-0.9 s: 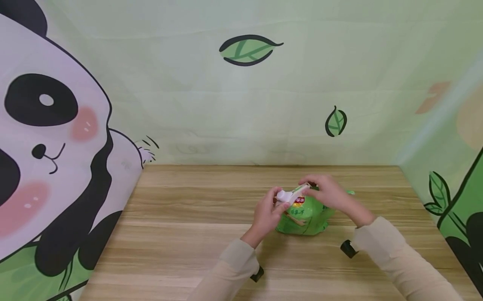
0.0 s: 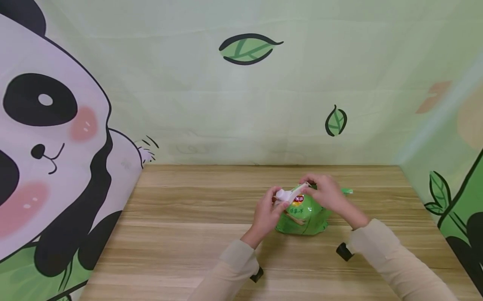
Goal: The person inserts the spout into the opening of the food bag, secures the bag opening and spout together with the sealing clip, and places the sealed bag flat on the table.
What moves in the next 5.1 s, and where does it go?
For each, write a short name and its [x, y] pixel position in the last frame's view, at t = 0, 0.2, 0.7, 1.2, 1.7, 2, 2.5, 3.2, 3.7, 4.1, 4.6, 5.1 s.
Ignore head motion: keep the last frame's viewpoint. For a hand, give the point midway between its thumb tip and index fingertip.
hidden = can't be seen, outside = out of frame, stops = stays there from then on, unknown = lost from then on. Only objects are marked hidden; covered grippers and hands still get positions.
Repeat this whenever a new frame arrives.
green chip bag: [306, 213] [306, 213] [305, 213] [306, 213] [306, 213] [305, 212] [304, 207] [304, 203] [305, 200] [304, 199] [299, 198] [297, 198]
white sealing clip with spout: [291, 194] [291, 194] [291, 194] [290, 193] [290, 192] [290, 190] [289, 185] [288, 182] [287, 180] [286, 178] [280, 175] [278, 174]
left hand: [279, 192] [279, 192] [279, 192] [280, 190] [279, 189] [277, 189] [274, 191] [273, 193] [273, 192] [273, 192] [269, 188] [268, 188]
right hand: [293, 185] [293, 185] [293, 185] [293, 183] [293, 183] [294, 180] [299, 180] [303, 181] [309, 182] [307, 185] [300, 184] [297, 183]

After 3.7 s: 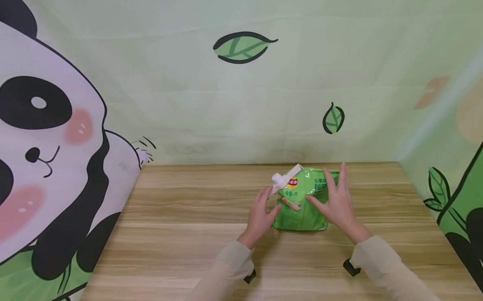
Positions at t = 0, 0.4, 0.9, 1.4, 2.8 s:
white sealing clip with spout: [285, 179] [283, 177] [277, 174] [276, 172] hidden
right hand: [306, 180] [304, 183] [298, 183] [295, 181] unknown

